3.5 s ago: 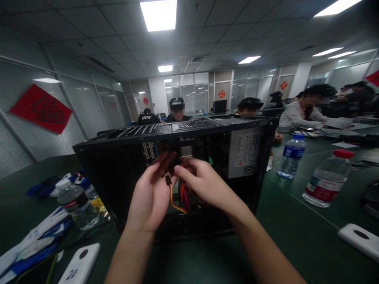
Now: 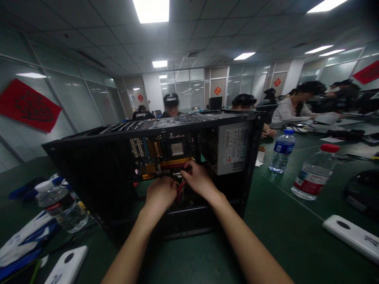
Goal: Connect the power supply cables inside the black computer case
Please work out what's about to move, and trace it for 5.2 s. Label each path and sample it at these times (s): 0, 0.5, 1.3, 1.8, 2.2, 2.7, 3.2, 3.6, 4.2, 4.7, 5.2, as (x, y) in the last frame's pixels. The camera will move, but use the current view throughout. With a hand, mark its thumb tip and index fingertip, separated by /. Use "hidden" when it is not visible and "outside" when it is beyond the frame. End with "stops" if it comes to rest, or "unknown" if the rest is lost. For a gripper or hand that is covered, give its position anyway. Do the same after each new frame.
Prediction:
left hand: (175, 182)/(174, 189) (174, 181)/(173, 187) (173, 180)/(173, 186) (175, 181)/(175, 186) (175, 179)/(172, 183) (180, 183)/(172, 189) (179, 188)/(173, 189) (176, 189)/(174, 190) stops
right hand: (183, 172)/(184, 169) (183, 171)/(184, 169) (186, 175)/(179, 174) (187, 178)/(183, 175) (187, 179)/(182, 175) (187, 178)/(181, 173) (186, 176)/(181, 173) (189, 176)/(185, 176) (188, 176)/(184, 179) (189, 177)/(188, 181) (188, 178)/(188, 182)

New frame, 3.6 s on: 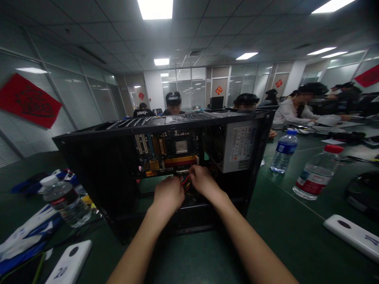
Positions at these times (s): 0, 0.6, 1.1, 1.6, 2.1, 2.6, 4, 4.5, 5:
multicolored power cable bundle with black connector: (186, 181) (186, 181) (187, 183) (186, 182) (186, 182) (186, 182) (183, 187) (185, 190) (186, 192)
left hand: (180, 186)/(177, 187) (179, 185)/(177, 187) (180, 185)/(178, 187) (180, 184)/(178, 187) (180, 183)/(178, 186) (180, 183)/(178, 186) (180, 172)/(178, 184) (182, 171)/(179, 184) (182, 170)/(179, 184)
right hand: (192, 174)/(188, 174) (191, 174)/(187, 177) (192, 175)/(191, 179) (191, 175)/(191, 180) (191, 175)/(190, 179) (191, 174)/(191, 178) (185, 193)/(186, 195) (184, 206)/(189, 205) (191, 207)/(191, 203)

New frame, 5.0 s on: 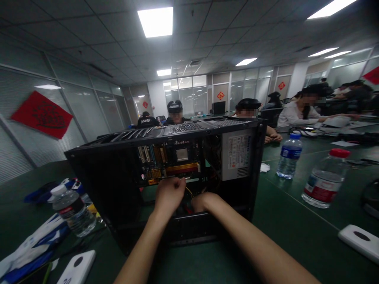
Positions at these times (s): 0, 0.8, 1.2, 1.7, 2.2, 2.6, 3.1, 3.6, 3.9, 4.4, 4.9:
multicolored power cable bundle with black connector: (188, 200) (190, 174) (188, 188) (184, 189) (190, 189) (190, 188) (190, 188) (193, 189) (192, 189) (189, 191) (185, 196)
left hand: (184, 178)/(181, 192) (171, 171)/(175, 179) (179, 174)/(181, 175) (179, 172)/(184, 167) (183, 171)/(187, 162) (184, 170)/(188, 163) (183, 172)/(190, 168) (185, 175)/(193, 174) (187, 177)/(189, 178) (183, 181)/(185, 184) (178, 187)/(178, 191)
right hand: (193, 216)/(194, 212) (193, 164)/(189, 169) (188, 168)/(183, 181) (184, 171)/(179, 174) (189, 170)/(189, 179) (188, 171)/(188, 181) (185, 173)/(184, 177) (185, 173)/(185, 176) (185, 171)/(186, 174) (185, 173)/(185, 178) (186, 181)/(191, 189)

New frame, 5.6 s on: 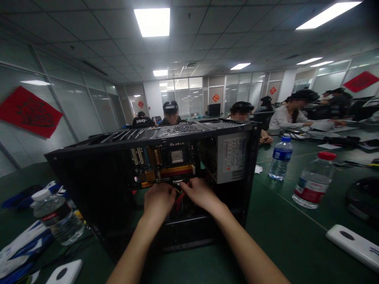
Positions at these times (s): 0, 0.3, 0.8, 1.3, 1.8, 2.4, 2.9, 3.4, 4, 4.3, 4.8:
right hand: (181, 183)/(186, 191) (181, 182)/(185, 190) (181, 182)/(186, 190) (181, 182)/(185, 190) (182, 183)/(183, 188) (180, 184)/(179, 188) (179, 185)/(180, 185) (180, 184)/(180, 185) (179, 182)/(180, 184) (180, 182)/(181, 184) (185, 183)/(183, 190)

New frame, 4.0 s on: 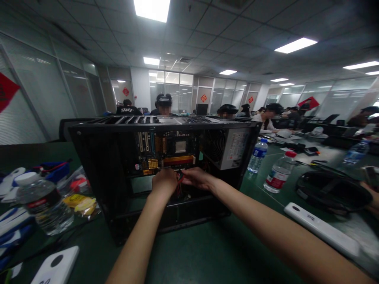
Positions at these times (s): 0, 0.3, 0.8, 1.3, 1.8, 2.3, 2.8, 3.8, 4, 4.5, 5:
multicolored power cable bundle with black connector: (179, 183) (177, 182) (181, 183) (181, 181) (181, 181) (184, 179) (182, 187) (176, 189) (181, 186) (176, 163) (182, 158)
left hand: (174, 172)/(172, 177) (174, 172)/(172, 176) (175, 172)/(172, 176) (174, 172)/(172, 177) (175, 171)/(173, 173) (185, 185)/(183, 180) (176, 184)/(176, 186) (172, 174)/(171, 179) (178, 167)/(177, 175) (166, 156)/(164, 156) (174, 154)/(177, 152)
right hand: (180, 171)/(180, 172) (180, 171)/(180, 173) (185, 172)/(183, 178) (188, 173)/(186, 177) (189, 170)/(187, 174) (187, 166)/(185, 171) (186, 190)/(181, 195) (179, 188)/(180, 188) (178, 168)/(179, 180) (188, 157)/(185, 168) (185, 169)/(182, 167)

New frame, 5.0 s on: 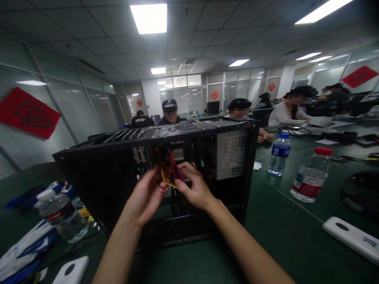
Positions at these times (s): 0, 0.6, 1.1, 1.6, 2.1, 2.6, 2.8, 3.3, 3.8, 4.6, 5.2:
multicolored power cable bundle with black connector: (172, 170) (172, 175) (169, 176) (169, 186) (166, 183) (165, 182) (162, 183) (166, 182) (173, 180) stops
left hand: (161, 167)/(166, 165) (158, 165)/(167, 165) (152, 164)/(160, 163) (162, 168)/(166, 171) (164, 168)/(167, 174) (155, 168)/(162, 168) (153, 165)/(163, 161) (158, 167)/(167, 163) (167, 171)/(168, 157) (169, 172)/(171, 160) (170, 181)/(166, 168)
right hand: (175, 182)/(173, 179) (172, 194)/(173, 164) (170, 199)/(171, 166) (168, 204)/(162, 181) (163, 201)/(161, 185) (165, 170)/(169, 171) (164, 173)/(167, 159) (167, 178)/(163, 163) (173, 172)/(170, 157) (175, 172)/(171, 157) (170, 176)/(167, 160)

